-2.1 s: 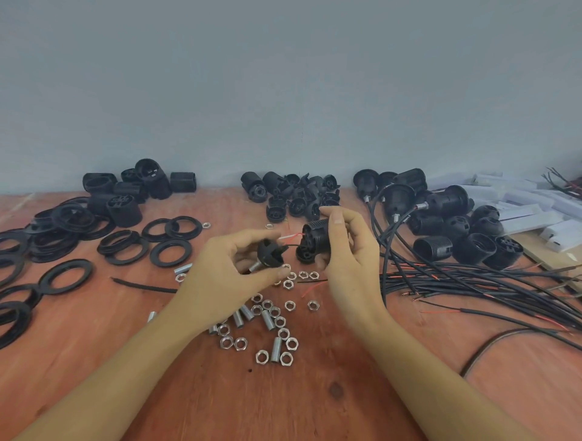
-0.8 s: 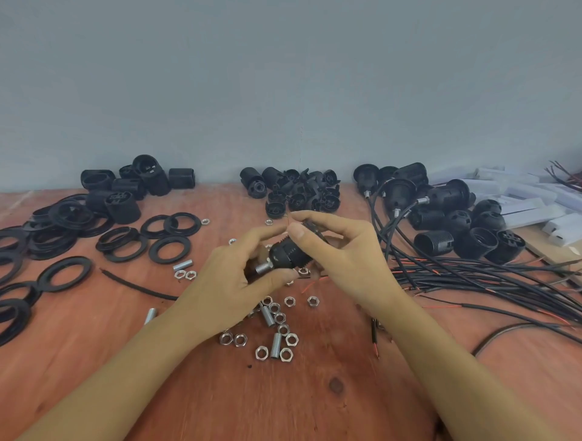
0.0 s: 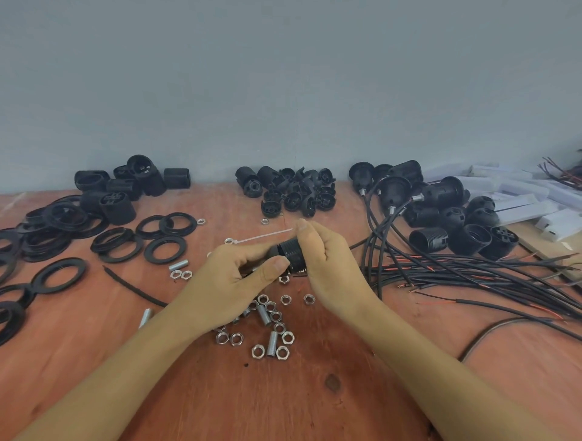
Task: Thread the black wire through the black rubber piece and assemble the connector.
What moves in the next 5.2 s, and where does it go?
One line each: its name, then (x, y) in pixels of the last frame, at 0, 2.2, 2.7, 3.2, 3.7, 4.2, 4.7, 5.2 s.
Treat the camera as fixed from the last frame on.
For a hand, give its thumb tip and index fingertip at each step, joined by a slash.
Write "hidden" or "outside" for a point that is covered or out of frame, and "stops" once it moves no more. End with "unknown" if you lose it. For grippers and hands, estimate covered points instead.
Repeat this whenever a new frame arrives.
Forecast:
black threaded socket body: (296, 252) (260, 262) (273, 262) (264, 250) (271, 249) (280, 258) (273, 245) (270, 243)
black socket cap with metal stem: (276, 257) (236, 271) (249, 269) (243, 260) (249, 258) (257, 261) (249, 250) (246, 249)
black two-core cable: (144, 295) (66, 295) (97, 293) (94, 294) (103, 288) (115, 283) (113, 282) (107, 281)
black plastic ring: (153, 227) (237, 211) (303, 224) (273, 230) (288, 243) (298, 259) (290, 242) (285, 241)
left hand: (286, 257)/(301, 244) (273, 269)/(257, 243) (285, 275)/(268, 243) (279, 259)/(261, 230) (282, 267)/(268, 228) (284, 274)/(277, 232) (279, 265)/(268, 222) (277, 261)/(266, 219)
right hand: (297, 222)/(300, 254) (237, 210)/(248, 225) (314, 208)/(305, 192) (290, 233)/(276, 232) (291, 247)/(297, 206) (306, 219)/(288, 248) (321, 209)/(289, 249) (321, 209)/(289, 250)

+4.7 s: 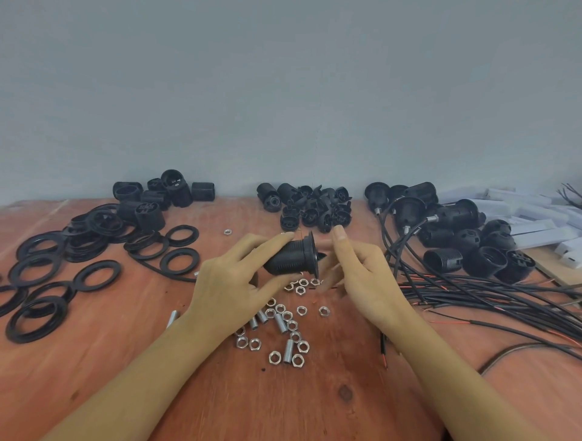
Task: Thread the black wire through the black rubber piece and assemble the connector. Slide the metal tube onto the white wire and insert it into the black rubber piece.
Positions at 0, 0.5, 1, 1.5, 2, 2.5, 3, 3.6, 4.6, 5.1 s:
black threaded socket body: (295, 256) (292, 255) (307, 244) (402, 183) (413, 165) (391, 187) stops
black socket cap with metal stem: (271, 261) (268, 260) (286, 251) (321, 232) (354, 215) (384, 199) stops
black two-core cable: (175, 277) (172, 276) (172, 275) (338, 270) (393, 272) (357, 233) stops
black plastic ring: (311, 255) (306, 253) (321, 240) (404, 173) (411, 158) (393, 180) stops
black pronged socket cap: hidden hidden hidden hidden hidden (323, 202) (293, 223) (292, 231) stops
threaded metal tube: hidden hidden hidden hidden hidden (253, 319) (253, 319) (254, 316) (287, 255) (290, 255)
left hand: (297, 276)/(289, 236) (296, 272)/(287, 232) (285, 260)/(283, 224) (291, 262)/(298, 255) (274, 257)/(279, 252) (257, 258)/(257, 249) (255, 257)/(257, 251) (246, 256)/(241, 254) (275, 251)/(283, 243) (281, 254)/(286, 243)
right hand: (339, 225)/(308, 261) (339, 225)/(307, 262) (303, 249)/(305, 230) (384, 174)/(374, 188) (408, 182)/(420, 158) (319, 204)/(311, 189) (296, 226)/(296, 227) (239, 323)/(253, 304) (287, 261)/(285, 251) (290, 261)/(286, 248)

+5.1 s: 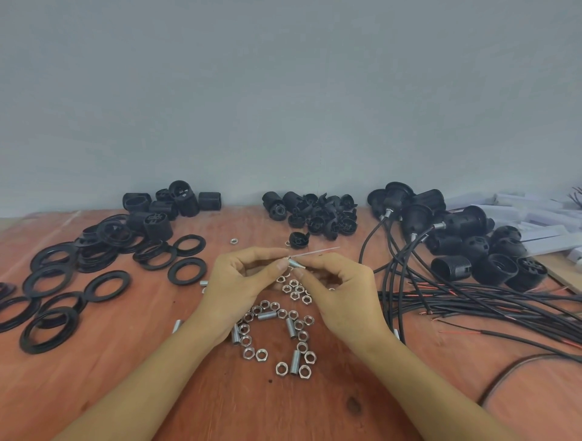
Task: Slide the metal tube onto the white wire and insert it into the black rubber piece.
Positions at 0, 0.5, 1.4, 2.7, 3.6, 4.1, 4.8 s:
black pronged socket cap: (298, 240) (298, 240) (298, 240) (298, 240) (298, 240) (297, 240) (299, 263)
threaded metal tube: (296, 264) (300, 265) (304, 269) (297, 268) (299, 271) (274, 248) (285, 259)
metal hex nut: (288, 262) (294, 266) (296, 264) (292, 266) (292, 265) (274, 246) (286, 259)
left hand: (287, 264)/(291, 253) (297, 274)/(299, 257) (293, 272)/(294, 253) (292, 273)/(294, 253) (293, 272)/(295, 252) (274, 257)/(276, 240) (280, 257)/(284, 256)
right hand: (296, 271)/(291, 257) (310, 252)/(301, 277) (312, 251)/(304, 291) (302, 259)/(293, 282) (303, 258)/(294, 290) (292, 242)/(293, 228) (300, 278)/(297, 246)

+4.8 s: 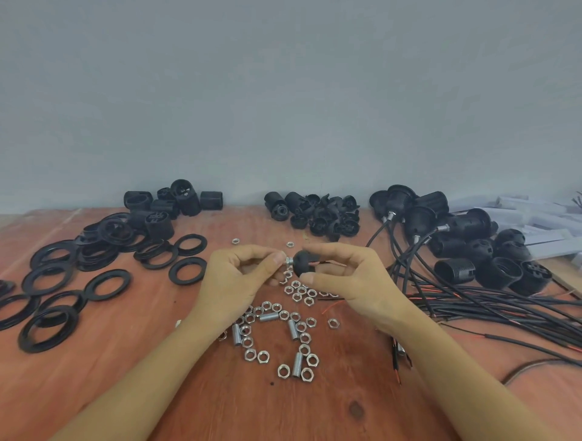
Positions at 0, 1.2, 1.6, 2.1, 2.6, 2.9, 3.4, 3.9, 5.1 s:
black pronged socket cap: (303, 265) (310, 314) (318, 305) (323, 276) (310, 255) (310, 257) (307, 263) stops
metal hex nut: (289, 260) (298, 269) (290, 263) (292, 255) (296, 258) stops
left hand: (284, 258)/(287, 257) (293, 270)/(294, 262) (284, 265)/(288, 255) (285, 261)/(287, 247) (289, 265)/(291, 253) (291, 268)/(291, 254) (288, 265)/(293, 255) stops
right hand: (303, 280)/(300, 247) (303, 256)/(305, 292) (289, 313)/(290, 289) (311, 266)/(315, 253) (317, 262)/(309, 247) (317, 259)/(305, 249) (308, 279)/(304, 245) (304, 280)/(306, 243) (306, 275)/(307, 243)

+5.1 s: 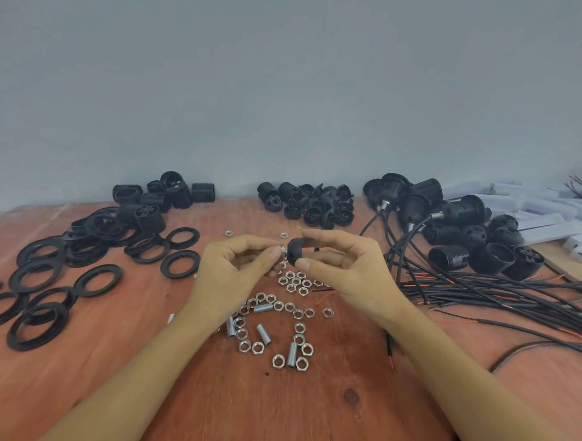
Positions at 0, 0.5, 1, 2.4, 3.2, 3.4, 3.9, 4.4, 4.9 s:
black pronged socket cap: (296, 251) (307, 260) (299, 245) (302, 265) (299, 278) (301, 272) (264, 234) (267, 233) (256, 227)
threaded metal tube: (283, 250) (288, 260) (285, 247) hidden hidden (280, 278) (257, 250) (272, 250) (260, 241)
metal hex nut: (286, 250) (295, 260) (288, 246) hidden hidden (287, 275) (279, 260) (270, 244) (258, 236)
black two-core cable: hidden hidden hidden hidden hidden hidden (409, 287) (400, 285) (375, 287)
left hand: (279, 251)/(284, 243) (290, 262)/(293, 248) (286, 256)/(288, 243) (289, 264)/(292, 253) (301, 269)/(296, 249) (308, 273)/(308, 252) (260, 228)/(267, 220) (267, 232)/(269, 235) (250, 223)/(264, 225)
right hand: (299, 265)/(300, 232) (318, 230)/(307, 270) (310, 240)/(310, 226) (303, 248)/(314, 285) (302, 245)/(307, 299) (305, 239)/(317, 295) (359, 281)/(358, 280) (337, 265)/(339, 269) (314, 260)/(300, 254)

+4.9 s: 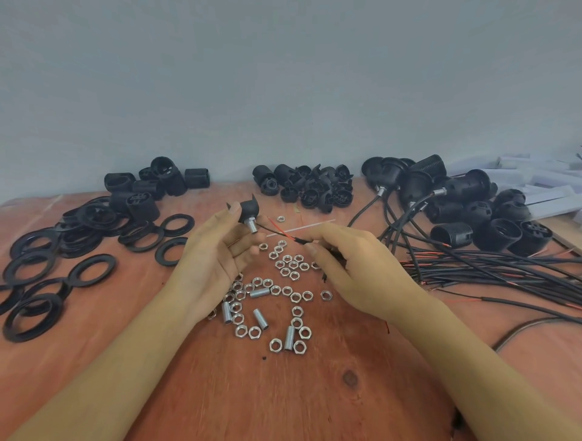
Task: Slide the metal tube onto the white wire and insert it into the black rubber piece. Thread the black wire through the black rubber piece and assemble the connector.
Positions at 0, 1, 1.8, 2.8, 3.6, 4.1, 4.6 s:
black pronged socket cap: (246, 210) (160, 212) (274, 243) (285, 250) (284, 251) (277, 254) (262, 251)
threaded metal tube: (252, 225) (164, 225) (266, 258) hidden hidden (262, 269) hidden
metal hex nut: (250, 220) (163, 223) hidden hidden hidden (266, 265) hidden
black two-core cable: (373, 268) (307, 242) (400, 175) (323, 217) (235, 324) (189, 362) (180, 376)
left hand: (240, 206)/(256, 209) (193, 192)/(175, 204) (297, 259)/(289, 223) (308, 268)/(305, 275) (305, 263)/(304, 266) (296, 269)/(300, 247) (284, 246)/(271, 263)
right hand: (309, 243)/(295, 237) (300, 241)/(303, 249) (347, 187)/(333, 209) (307, 220)/(283, 236) (310, 218)/(301, 240) (292, 235)/(282, 242) (295, 226)/(293, 242)

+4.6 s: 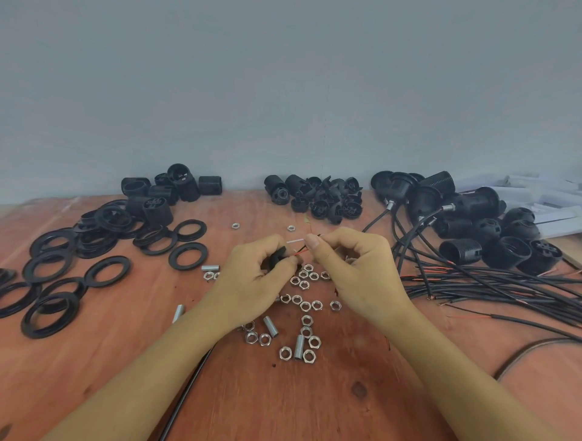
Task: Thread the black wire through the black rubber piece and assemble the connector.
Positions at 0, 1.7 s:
black pronged socket cap: (276, 259) (223, 234)
black two-core cable: (194, 379) (233, 360)
black threaded socket body: (157, 212) (171, 122)
left hand: (297, 255)/(284, 271) (225, 215)/(226, 224)
right hand: (310, 236)/(307, 251) (175, 121)/(190, 100)

